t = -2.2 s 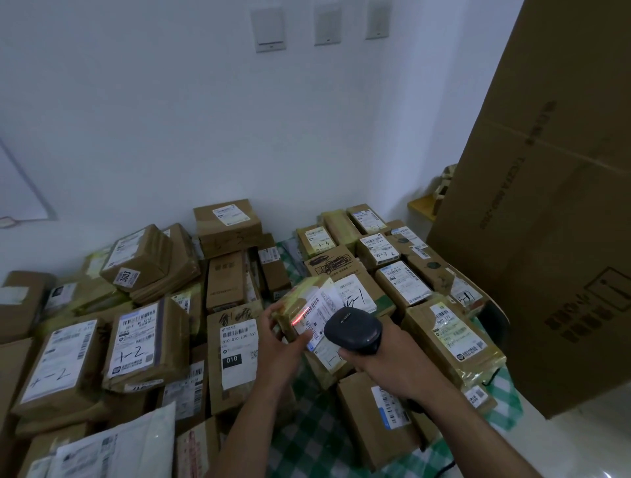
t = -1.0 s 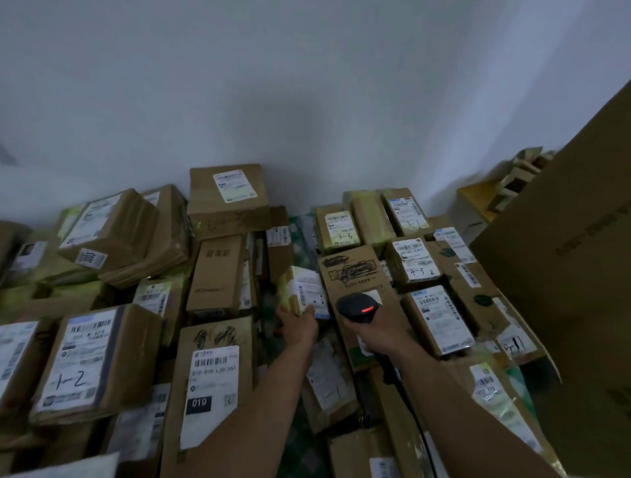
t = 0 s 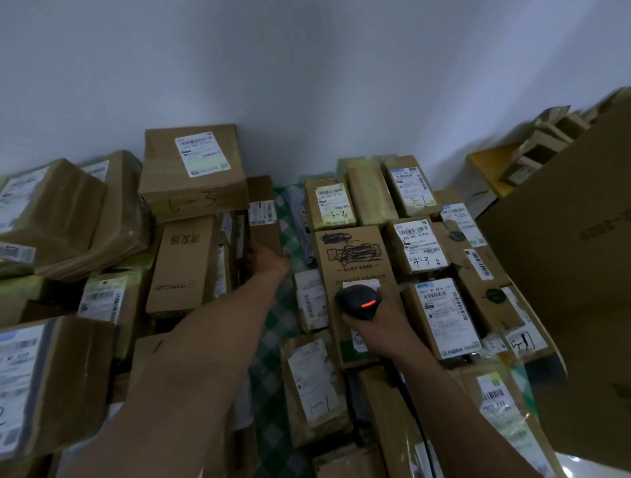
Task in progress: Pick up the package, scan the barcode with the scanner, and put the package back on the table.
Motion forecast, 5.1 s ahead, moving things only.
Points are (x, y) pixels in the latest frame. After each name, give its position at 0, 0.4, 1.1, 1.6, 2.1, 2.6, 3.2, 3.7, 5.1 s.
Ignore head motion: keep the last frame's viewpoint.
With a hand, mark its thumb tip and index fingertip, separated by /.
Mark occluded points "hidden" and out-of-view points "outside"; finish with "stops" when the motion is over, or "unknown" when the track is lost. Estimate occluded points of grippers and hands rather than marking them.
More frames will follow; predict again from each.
black handheld barcode scanner: (358, 303) (356, 305) (414, 403) outside outside outside outside (367, 352) (353, 292)
long narrow brown box with label across its middle: (263, 219) (267, 204) (329, 335) outside (264, 390) (232, 365) (232, 365) (269, 278) (291, 222)
left hand: (290, 254)/(250, 243) (287, 257)/(244, 241) (320, 444)/(271, 367) outside/(265, 467) (248, 444)/(214, 356) (214, 394)/(199, 326) (213, 392)/(201, 327) (266, 303)/(238, 264) (295, 247)/(297, 246)
right hand: (340, 317)/(355, 294) (338, 321)/(348, 298) (362, 411)/(389, 383) outside outside outside outside/(342, 459) (342, 390)/(356, 350) (337, 304)/(350, 287)

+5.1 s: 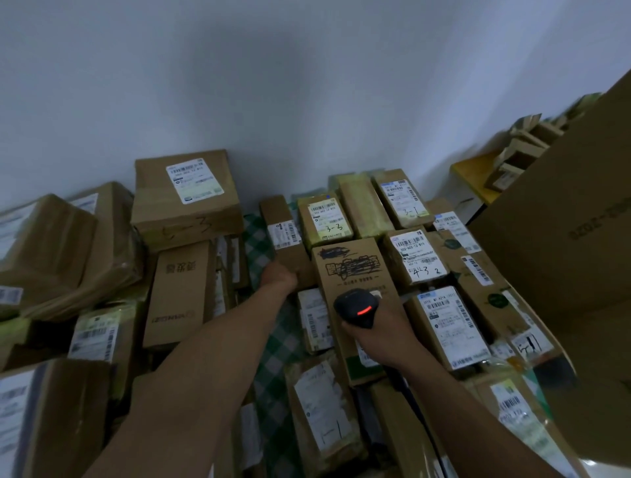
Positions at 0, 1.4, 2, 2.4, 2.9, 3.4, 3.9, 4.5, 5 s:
black handheld barcode scanner: (356, 309) (350, 308) (473, 384) outside outside outside outside outside outside
large wide brown box with white label: (187, 197) (181, 192) (272, 412) outside hidden hidden hidden hidden outside
left hand: (293, 266)/(295, 266) (218, 239)/(211, 198) (325, 429)/(321, 384) outside outside outside outside outside outside
right hand: (341, 322)/(353, 304) (335, 322)/(341, 320) (430, 394)/(425, 379) outside outside outside outside outside outside

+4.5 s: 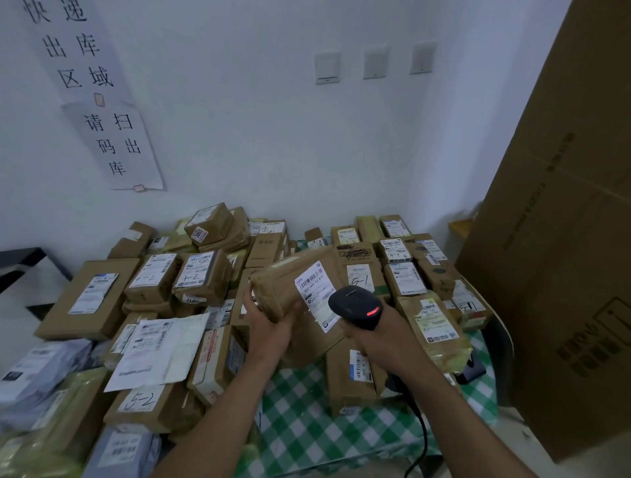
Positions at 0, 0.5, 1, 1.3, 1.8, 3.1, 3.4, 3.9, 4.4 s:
black handheld barcode scanner: (356, 306) (395, 330) (382, 325) (340, 317) (343, 315) (363, 297) (335, 307) (332, 308) (339, 299)
large wide brown box with white label: (301, 305) (357, 324) (368, 320) stops
taped brown box with black 010 label and scribbles: (244, 299) (244, 299) (244, 299) (259, 296) (270, 287) (302, 295) (287, 295) (281, 296) (281, 284)
left hand: (304, 300)/(251, 281) (335, 312)/(330, 312) (345, 323)/(331, 320) (291, 310)/(264, 294) (297, 300)/(249, 282) (300, 304)/(261, 278) (299, 300)/(251, 281) (290, 304)/(245, 284) (285, 291)/(245, 278)
right hand: (345, 324)/(348, 319) (380, 341)/(388, 326) (368, 337)/(375, 319) (325, 329)/(332, 321) (330, 324)/(335, 318) (342, 313)/(354, 297) (321, 324)/(326, 317) (317, 325)/(321, 315) (325, 313)/(328, 302)

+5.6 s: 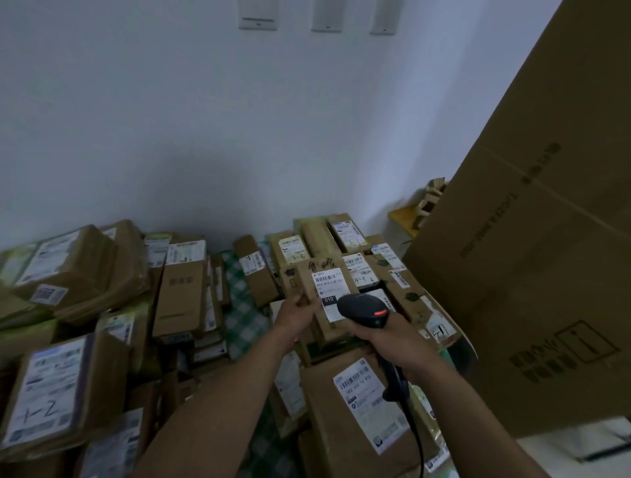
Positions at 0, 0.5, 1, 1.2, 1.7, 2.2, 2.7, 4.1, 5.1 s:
black handheld barcode scanner: (363, 309) (259, 327) (244, 316) (253, 312) (267, 290) (245, 307) (246, 294) (225, 262) (274, 236)
long brown box with printed characters and end label: (181, 288) (181, 288) (175, 291) (173, 287) (211, 274) (172, 312) (185, 302) (198, 286) (255, 256)
left hand: (322, 296)/(319, 295) (230, 335)/(212, 315) (202, 316)/(170, 307) (203, 312)/(160, 306) (253, 348)/(205, 317) (157, 304)/(138, 287) (182, 299)/(153, 267) (198, 287)/(173, 262) (271, 272)/(255, 257)
right hand: (347, 322)/(348, 320) (237, 343)/(241, 330) (222, 335)/(230, 326) (233, 329)/(238, 324) (236, 306)/(253, 286) (220, 342)/(223, 318) (224, 308)/(233, 297) (207, 274)/(212, 265) (261, 242)/(265, 241)

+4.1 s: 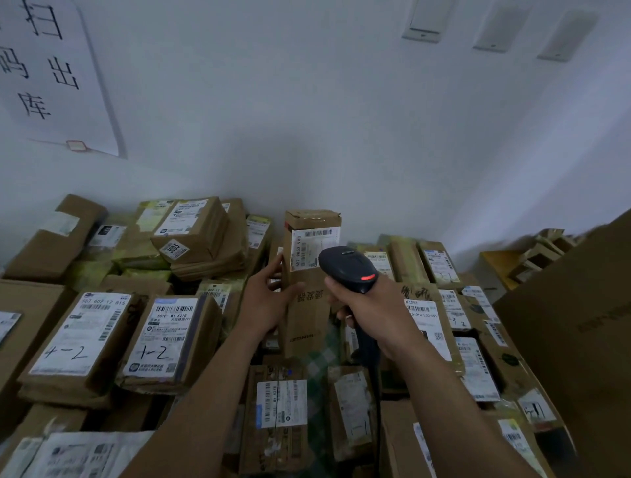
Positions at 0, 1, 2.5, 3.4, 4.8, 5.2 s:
black handheld barcode scanner: (348, 269) (373, 249) (356, 284) (377, 316) (402, 320) (388, 316)
long brown box with printed characters and end label: (309, 283) (345, 267) (342, 262) stops
small brown box marked 2-3: (284, 300) (284, 300) (305, 298) (304, 317) (336, 322) (357, 330)
left hand: (303, 282)/(284, 251) (355, 283)/(341, 263) (334, 325)/(304, 278) (308, 325)/(267, 286) (335, 321)/(319, 297) (357, 325)/(357, 324)
right hand: (329, 277)/(333, 268) (359, 252)/(362, 251) (328, 294)/(345, 273) (352, 327)/(360, 312) (381, 325)/(382, 327) (370, 321)/(371, 318)

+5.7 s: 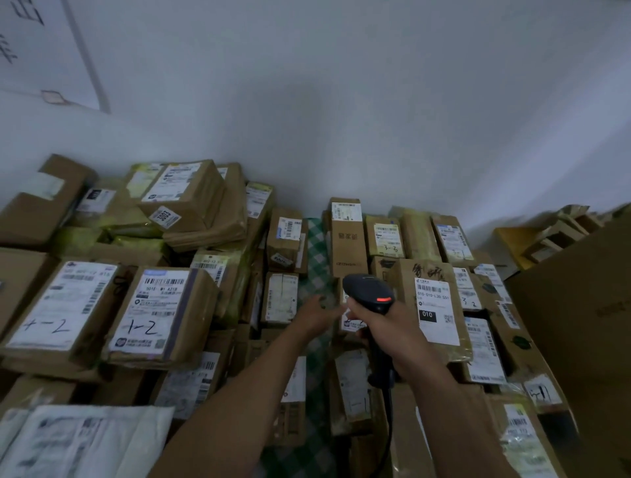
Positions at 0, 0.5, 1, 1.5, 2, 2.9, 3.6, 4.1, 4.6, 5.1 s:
black handheld barcode scanner: (368, 293) (379, 286) (368, 282) (352, 285) (357, 281) (379, 318) (342, 336) (339, 336) (344, 329) (389, 310)
small brown box marked 2-3: (353, 310) (333, 304) (330, 309) (326, 318) stops
small brown box with tape-covered white label: (281, 299) (281, 299) (281, 299) (285, 289) (297, 281) (294, 313) (274, 283) (267, 284) (276, 278) (340, 297)
left hand: (352, 305)/(339, 302) (335, 314)/(324, 300) (330, 318)/(328, 305) (303, 314)/(271, 278) (324, 310)/(291, 271) (275, 294)/(252, 271) (270, 293)/(257, 280) (264, 296)/(252, 284) (269, 297)/(263, 288) (322, 296)/(319, 286)
right hand: (348, 297)/(350, 294) (359, 291)/(360, 287) (348, 285)/(350, 282) (335, 289)/(338, 286) (335, 285)/(343, 276) (350, 333)/(364, 318) (319, 353)/(319, 354) (315, 356)/(320, 337) (324, 347)/(326, 332) (367, 319)/(368, 319)

